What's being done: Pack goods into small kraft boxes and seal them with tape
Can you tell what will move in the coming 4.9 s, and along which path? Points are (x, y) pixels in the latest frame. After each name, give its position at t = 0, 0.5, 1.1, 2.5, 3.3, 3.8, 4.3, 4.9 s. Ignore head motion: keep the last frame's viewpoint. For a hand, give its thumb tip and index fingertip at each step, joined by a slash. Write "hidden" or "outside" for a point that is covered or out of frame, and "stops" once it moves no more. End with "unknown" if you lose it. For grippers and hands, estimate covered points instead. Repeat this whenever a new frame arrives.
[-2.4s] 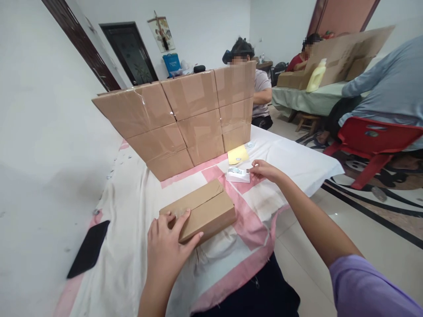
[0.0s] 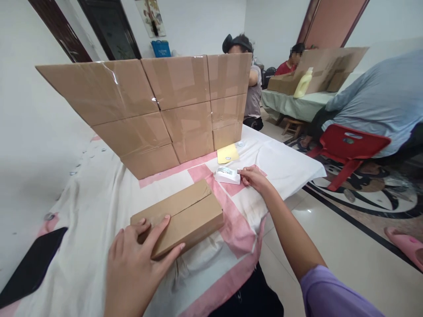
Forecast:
small kraft box: (181, 218) (181, 218) (181, 218) (181, 218) (183, 219) (176, 215) (169, 214) (174, 212)
left hand: (176, 240)/(165, 219) (175, 240)/(165, 219) (175, 239)/(166, 218) (175, 240)/(165, 219) (175, 238)/(167, 219) (179, 231)/(164, 216) stops
right hand: (237, 171)/(246, 176) (237, 172)/(246, 176) (238, 172)/(245, 175) (241, 174)/(244, 177) (239, 175)/(245, 176) (206, 187)/(199, 182) (193, 195)/(186, 192) (183, 190)/(190, 169)

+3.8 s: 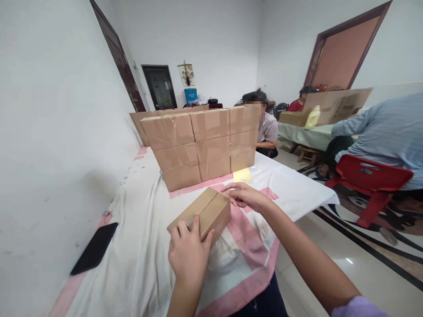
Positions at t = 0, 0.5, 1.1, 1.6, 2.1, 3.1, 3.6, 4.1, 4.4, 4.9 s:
small kraft box: (204, 217) (200, 215) (203, 216) (204, 217) (202, 226) hidden (261, 156) stops
small kraft box: hidden hidden (157, 167) (157, 167) (157, 167) (157, 167) (157, 167) (153, 159) (149, 160) (148, 159)
pink and white soft pack: hidden (147, 174) (147, 174) (147, 174) (147, 174) (147, 174) (147, 174) (147, 174) (123, 159) (129, 158)
left hand: (206, 228)/(196, 216) (205, 229)/(195, 217) (205, 230)/(196, 219) (206, 232)/(197, 219) (194, 242)/(188, 223) unknown
right hand: (227, 195)/(222, 192) (216, 203)/(211, 200) (209, 199)/(212, 185) (217, 202)/(223, 204) (230, 238)/(219, 192) unknown

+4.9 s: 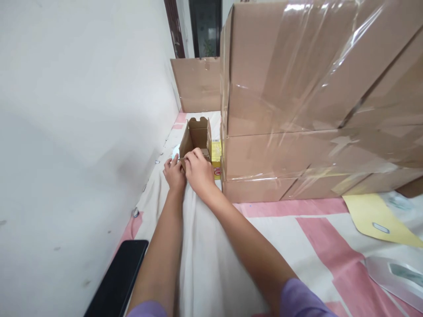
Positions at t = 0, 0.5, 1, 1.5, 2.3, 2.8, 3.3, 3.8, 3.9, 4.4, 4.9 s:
small kraft box: (197, 141) (193, 150) (299, 287) hidden hidden outside outside outside outside outside outside
pink and white soft pack: (176, 155) (168, 170) hidden hidden hidden hidden hidden hidden hidden hidden hidden
left hand: (183, 164)/(186, 162) (161, 169)/(163, 164) outside unknown
right hand: (186, 159)/(184, 162) (180, 168)/(178, 171) unknown

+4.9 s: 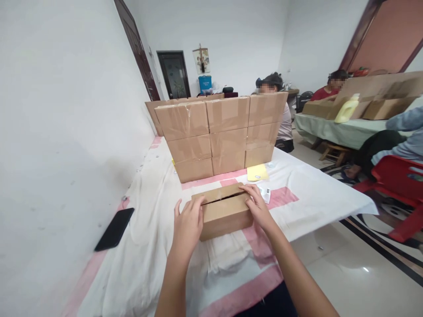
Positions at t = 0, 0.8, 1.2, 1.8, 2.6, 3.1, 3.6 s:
left hand: (199, 207)/(205, 197) (218, 219)/(212, 201) (217, 220)/(212, 202) (218, 219)/(211, 202) (217, 219)/(211, 202) stops
right hand: (246, 199)/(238, 185) (261, 189)/(262, 189) (256, 188)/(260, 187) (260, 189)/(268, 191) (270, 188)/(272, 193) (269, 190)/(276, 194) (270, 190)/(280, 193)

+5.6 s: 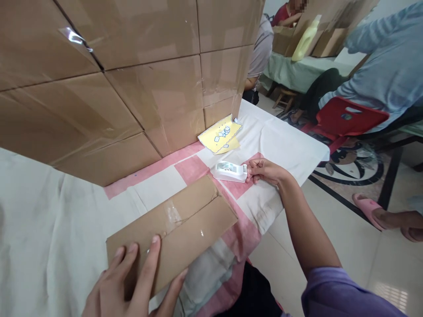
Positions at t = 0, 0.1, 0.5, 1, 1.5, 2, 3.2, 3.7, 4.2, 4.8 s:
small kraft box: (173, 233) (173, 233) (173, 233) (177, 239) (195, 244) (195, 244) (186, 252) (190, 252) (184, 259) (191, 265)
right hand: (247, 173)/(259, 169) (245, 173)/(259, 170) (246, 175)/(263, 175) (236, 200)/(261, 199) outside (215, 283)/(217, 241) (201, 200)/(189, 198) (198, 200)/(188, 199) (200, 201)/(189, 201) (195, 244)/(191, 231)

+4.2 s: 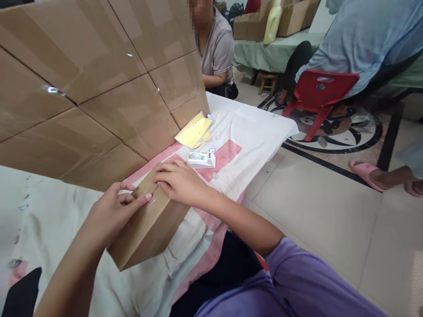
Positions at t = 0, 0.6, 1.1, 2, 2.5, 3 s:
small kraft box: (148, 220) (148, 221) (152, 219) (281, 154) (227, 92) (220, 91)
left hand: (151, 197)/(136, 193) (152, 193)/(140, 192) (151, 201)/(139, 196) (171, 208)/(169, 214) unknown
right hand: (160, 182)/(154, 184) (153, 209)/(155, 204) (169, 208)/(161, 184) (293, 173)/(316, 145) (227, 98)/(239, 85) (199, 128)/(202, 111)

